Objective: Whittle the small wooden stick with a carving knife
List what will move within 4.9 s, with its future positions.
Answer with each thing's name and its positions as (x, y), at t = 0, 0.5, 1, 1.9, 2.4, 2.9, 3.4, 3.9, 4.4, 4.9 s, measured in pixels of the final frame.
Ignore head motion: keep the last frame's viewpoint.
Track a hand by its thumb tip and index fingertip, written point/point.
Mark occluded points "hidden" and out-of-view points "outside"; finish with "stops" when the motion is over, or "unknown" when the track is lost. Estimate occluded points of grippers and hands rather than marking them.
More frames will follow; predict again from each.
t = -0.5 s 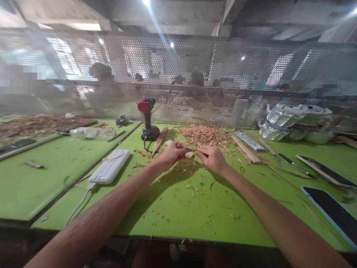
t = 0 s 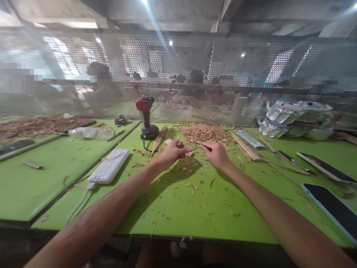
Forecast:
small wooden stick: (185, 150) (187, 151) (186, 151) (188, 151) (185, 148) (184, 148) (177, 147) (177, 148) (178, 149) (180, 148)
thin carving knife: (201, 145) (197, 151) (195, 151) (194, 148) (200, 146) (206, 147) (208, 149) (211, 148) (207, 148) (212, 148)
left hand: (194, 149)/(180, 146) (194, 154)/(183, 149) (195, 154)/(185, 150) (197, 154)/(186, 151) (192, 150)/(189, 147) (191, 150)/(188, 149) (187, 148)/(184, 148) (188, 148)/(183, 148) (186, 150)/(183, 149) (183, 150)/(184, 149)
right hand: (198, 145)/(195, 149) (193, 152)/(192, 154) (195, 154)/(195, 156) (194, 152)/(198, 156) (197, 148)/(200, 154) (205, 149)/(203, 150) (210, 153)/(207, 154) (212, 151)/(210, 154) (206, 151)/(205, 151) (213, 154)/(211, 155)

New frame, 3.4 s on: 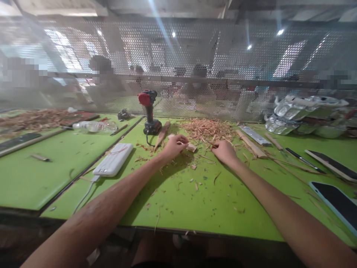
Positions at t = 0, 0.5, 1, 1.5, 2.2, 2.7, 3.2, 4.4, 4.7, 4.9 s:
small wooden stick: (181, 143) (181, 143) (182, 144) (184, 144) (192, 149) (187, 145) (191, 147) (184, 145) stops
thin carving knife: (211, 145) (215, 145) (211, 145) (216, 145) (203, 148) (201, 149) (205, 145) (205, 143) (206, 141) (208, 141)
left hand: (190, 144)/(188, 143) (191, 144)/(186, 144) (190, 145)/(186, 145) (186, 146)/(187, 144) (199, 149)/(197, 150) (194, 143)/(193, 146) (197, 147)/(196, 147) (186, 144)/(188, 145) stops
right hand: (214, 149)/(210, 151) (216, 147)/(214, 150) (209, 147)/(208, 147) (217, 150)/(215, 152) (199, 152)/(199, 151) (199, 148)/(201, 150) (204, 146)/(205, 147) (199, 142)/(204, 148) (201, 139)/(207, 150) (201, 139)/(208, 151)

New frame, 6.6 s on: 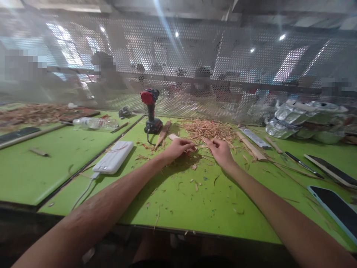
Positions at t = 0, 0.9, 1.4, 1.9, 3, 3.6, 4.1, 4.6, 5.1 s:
right hand: (203, 138)/(211, 150) (202, 140)/(210, 150) (203, 140)/(210, 151) (202, 141)/(209, 154) (201, 139)/(206, 151) (202, 140)/(203, 143) stops

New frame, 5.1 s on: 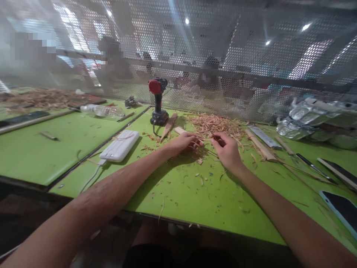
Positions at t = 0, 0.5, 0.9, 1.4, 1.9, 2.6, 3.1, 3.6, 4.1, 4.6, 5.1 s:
small wooden stick: (201, 138) (202, 138) (202, 138) (197, 138) (199, 138) (201, 141) (200, 141) (200, 141) (197, 139) (194, 139) (196, 141)
thin carving knife: (211, 137) (211, 137) (209, 138) (203, 139) (205, 138) (211, 138) (212, 137) (211, 136) (211, 139) (210, 141) (208, 141)
left hand: (199, 139)/(204, 140) (204, 142)/(206, 139) (203, 139)/(203, 140) (199, 139)/(199, 140) (200, 138)/(199, 139) (204, 146)/(205, 141) (206, 145)/(205, 143) (204, 144)/(206, 142) (200, 138)/(203, 139) (203, 139)/(204, 139) (204, 142)/(204, 141)
right hand: (210, 139)/(209, 137) (209, 140)/(208, 139) (208, 140)/(207, 139) (204, 145)/(204, 144) (204, 143)/(205, 142) (209, 140)/(211, 139) (210, 140)/(211, 139) (210, 140)/(211, 142) (209, 140)/(210, 140) (208, 139)/(210, 139) (205, 140)/(208, 139)

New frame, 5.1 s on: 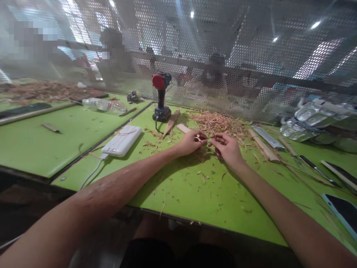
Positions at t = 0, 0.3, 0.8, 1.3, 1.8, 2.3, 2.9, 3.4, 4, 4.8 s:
small wooden stick: (199, 139) (202, 139) (206, 142) (204, 141) (205, 142) (206, 144) (204, 144) (205, 146) stops
thin carving knife: (211, 139) (211, 140) (211, 139) (211, 139) (212, 139) (212, 141) (209, 142) (210, 144) stops
left hand: (208, 140)/(208, 139) (208, 141)/(206, 140) (207, 142)/(206, 141) (206, 143)/(207, 142) (205, 142)/(207, 142) (205, 143)/(207, 143) (205, 142)/(206, 141) (204, 145)/(205, 147) (201, 148)/(206, 149) (202, 147)/(205, 148)
right hand: (209, 138)/(211, 138) (207, 140)/(209, 139) (206, 141)/(209, 140) (206, 141)/(209, 138) (207, 141)/(208, 142) (208, 143)/(211, 149) (209, 144)/(208, 148) (208, 146)/(210, 152) stops

